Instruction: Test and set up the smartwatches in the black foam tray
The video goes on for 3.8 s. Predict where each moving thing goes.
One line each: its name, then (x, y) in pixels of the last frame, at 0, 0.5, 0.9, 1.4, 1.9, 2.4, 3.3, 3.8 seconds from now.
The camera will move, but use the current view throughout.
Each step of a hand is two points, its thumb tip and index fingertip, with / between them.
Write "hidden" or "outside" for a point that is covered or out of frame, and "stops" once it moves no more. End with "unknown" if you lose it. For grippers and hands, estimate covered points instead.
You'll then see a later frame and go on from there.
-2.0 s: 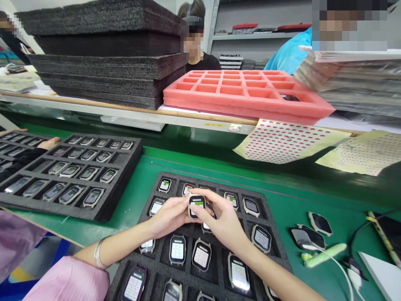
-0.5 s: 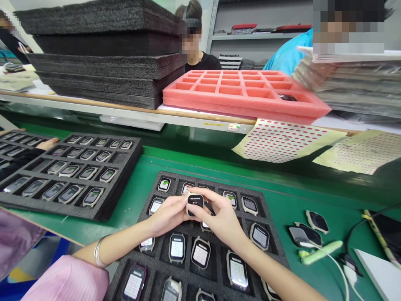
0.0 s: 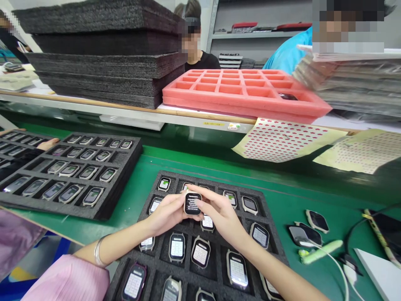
right hand: (196, 200)/(187, 185) (196, 200)/(187, 187) (190, 205)/(186, 189) (195, 199)/(187, 187) (194, 201)/(186, 186) (194, 201)/(187, 188) (193, 202)/(186, 188) (209, 201)/(197, 191)

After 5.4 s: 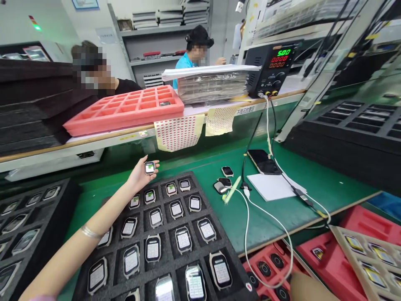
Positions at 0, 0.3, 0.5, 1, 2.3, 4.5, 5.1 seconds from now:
smartwatch with pale gold case: (150, 168) (160, 173) (158, 171) (157, 156) (155, 179) hidden (168, 222)
light green pen: (232, 190) (232, 190) (232, 190) (232, 190) (232, 190) (239, 189) (207, 192)
left hand: (149, 158)/(158, 161) (161, 161)/(168, 168) (159, 159)/(166, 167) (167, 153)/(165, 154) (149, 158)/(166, 174) unknown

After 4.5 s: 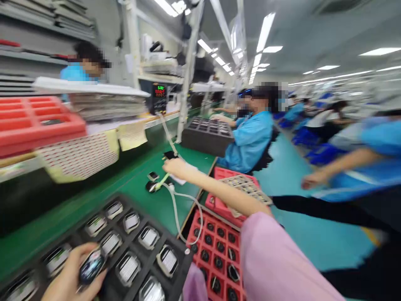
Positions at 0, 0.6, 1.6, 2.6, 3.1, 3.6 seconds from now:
smartwatch with pale gold case: hidden (100, 257) (102, 257) (109, 244) outside outside
light green pen: (162, 181) (121, 200) (111, 211) (123, 164) (131, 162) (129, 163)
right hand: (166, 174)/(167, 172) (104, 215)/(107, 217) (95, 240)/(103, 239) (104, 175)/(113, 177) (116, 168)/(122, 171) (112, 172)/(118, 177)

